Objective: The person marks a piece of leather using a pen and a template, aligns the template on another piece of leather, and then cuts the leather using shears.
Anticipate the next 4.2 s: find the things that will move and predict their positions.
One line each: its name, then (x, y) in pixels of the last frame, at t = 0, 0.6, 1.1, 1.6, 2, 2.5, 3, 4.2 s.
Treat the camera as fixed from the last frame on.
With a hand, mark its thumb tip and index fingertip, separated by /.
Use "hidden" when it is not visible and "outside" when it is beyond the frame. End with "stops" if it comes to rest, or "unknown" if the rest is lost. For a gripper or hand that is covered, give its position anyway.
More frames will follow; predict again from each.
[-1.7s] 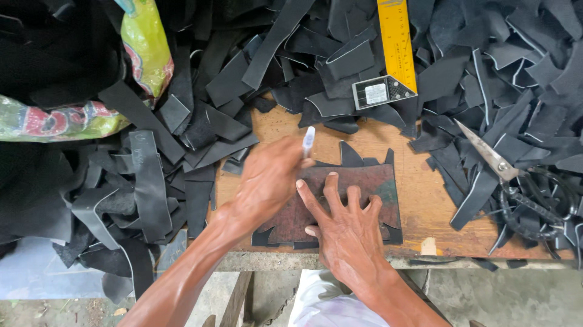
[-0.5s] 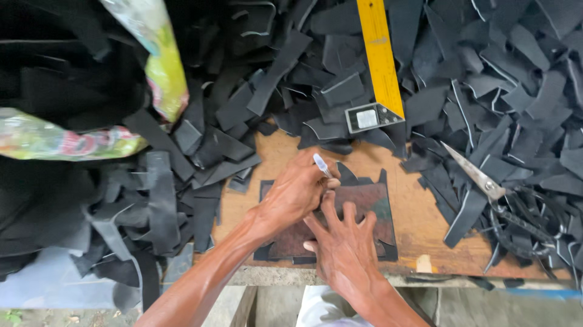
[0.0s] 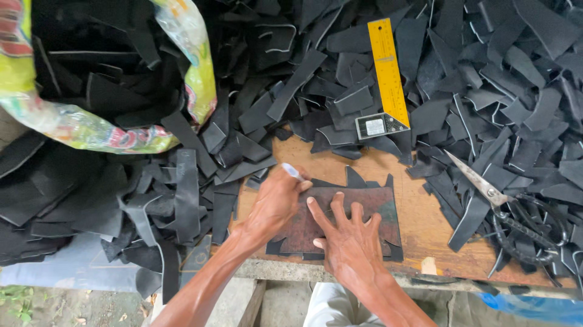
white ballpoint pen: (295, 174) (243, 170) (253, 166) (255, 166) (281, 168) (272, 170) (294, 173) (259, 164)
left hand: (304, 183)/(304, 177) (265, 173)/(269, 174) (267, 177)/(269, 175) (263, 181)/(270, 173) (288, 179)/(284, 177) (287, 179)/(285, 181) (300, 181)/(299, 180) (269, 178)/(272, 173)
right hand: (320, 242)/(309, 197) (299, 242)/(291, 190) (300, 246)/(286, 189) (300, 245)/(285, 192) (298, 244)/(287, 193) (298, 244)/(290, 195) (299, 243)/(294, 201) (298, 242)/(289, 196)

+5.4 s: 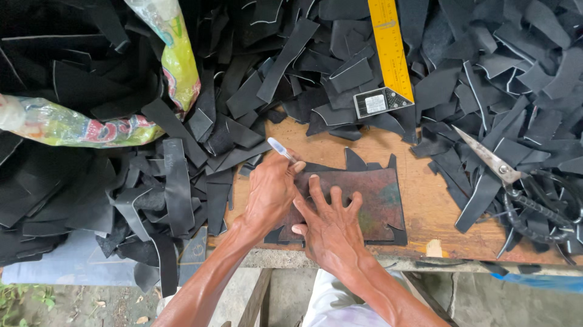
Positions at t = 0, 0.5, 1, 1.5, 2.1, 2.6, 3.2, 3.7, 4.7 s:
white ballpoint pen: (284, 153) (356, 156) (227, 172) (231, 165) (341, 128) (351, 138) (235, 176) (269, 178) (261, 160)
left hand: (297, 165)/(295, 164) (344, 174)/(352, 162) (252, 171)/(260, 172) (264, 168)/(268, 167) (356, 146)/(355, 145) (360, 153)/(359, 149) (257, 175)/(263, 171) (268, 180)/(272, 171) (266, 175)/(265, 169)
right hand: (297, 230)/(293, 190) (307, 234)/(297, 206) (297, 224)/(289, 184) (290, 225)/(289, 185) (291, 230)/(289, 198) (292, 228)/(289, 189) (289, 224)/(286, 182) (285, 224)/(279, 178) (289, 226)/(281, 179)

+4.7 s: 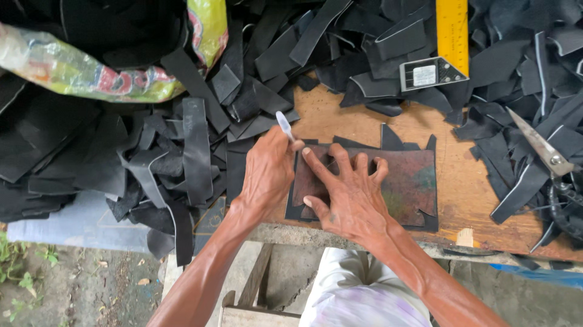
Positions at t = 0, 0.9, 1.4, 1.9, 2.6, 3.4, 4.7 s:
white ballpoint pen: (288, 130) (278, 148) (254, 144) (275, 156) (262, 199) (241, 182) (283, 199)
left hand: (292, 147)/(292, 140) (292, 153)/(292, 146) (277, 145)/(281, 141) (283, 168)/(289, 160) (279, 207)/(282, 200) (272, 192)/(276, 193) (285, 209)/(288, 202)

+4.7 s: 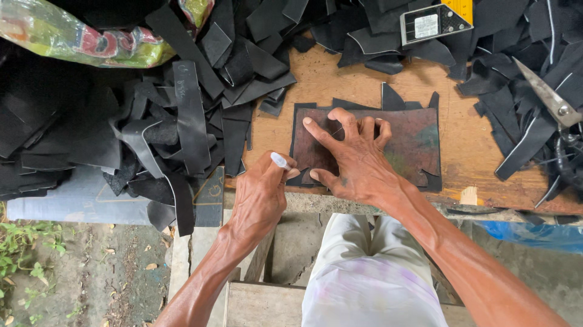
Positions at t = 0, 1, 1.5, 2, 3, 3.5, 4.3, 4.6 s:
white ballpoint pen: (284, 164) (292, 173) (294, 164) (305, 156) (282, 156) (294, 164) (297, 163) (304, 163)
left hand: (287, 174)/(289, 167) (294, 183)/(299, 177) (292, 181)/(299, 174) (302, 167)/(307, 160) (289, 175)/(295, 168) (291, 182)/(299, 173) (296, 180)/(308, 169) (300, 178)/(309, 169)

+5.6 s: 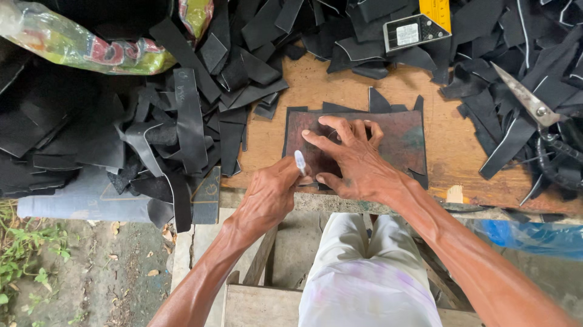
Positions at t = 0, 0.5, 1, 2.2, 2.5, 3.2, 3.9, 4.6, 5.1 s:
white ballpoint pen: (302, 164) (308, 161) (295, 158) (342, 175) (309, 169) (346, 172) (341, 144) (348, 143) (351, 151)
left hand: (296, 181)/(308, 171) (298, 179)/(314, 169) (305, 175)/(311, 167) (354, 182)/(361, 177) (318, 180)/(329, 172) (346, 179)/(353, 175) (361, 161)/(364, 161) (369, 162)/(369, 161) (365, 172)/(370, 164)
right hand: (319, 182)/(302, 138) (320, 179)/(303, 135) (331, 182)/(319, 151) (370, 186)/(339, 165) (371, 185)/(338, 162) (371, 184)/(343, 162) (383, 182)/(377, 157) (419, 189)/(412, 148) (401, 178)/(382, 158)

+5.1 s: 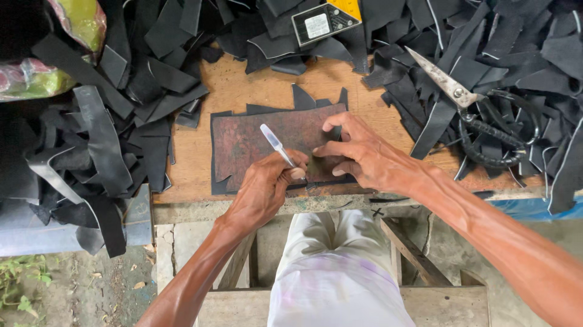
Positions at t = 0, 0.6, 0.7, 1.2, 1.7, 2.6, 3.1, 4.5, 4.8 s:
white ballpoint pen: (281, 152) (302, 166) (295, 166) (309, 169) (296, 167) (313, 177) (301, 167) (290, 168) (290, 168)
left hand: (298, 171)/(303, 162) (302, 177)/(308, 173) (295, 180)/(309, 172) (316, 179)/(328, 173) (306, 180)/(319, 174) (316, 184)/(328, 174) (311, 178)/(327, 173) (297, 182)/(311, 174) (293, 182)/(310, 173)
right hand: (337, 173)/(314, 155) (344, 175)/(306, 163) (340, 176)/(304, 162) (337, 173)/(312, 167) (371, 185)/(308, 166) (363, 185)/(321, 171) (363, 185)/(320, 171) (338, 177)/(317, 167) (339, 176)/(318, 168)

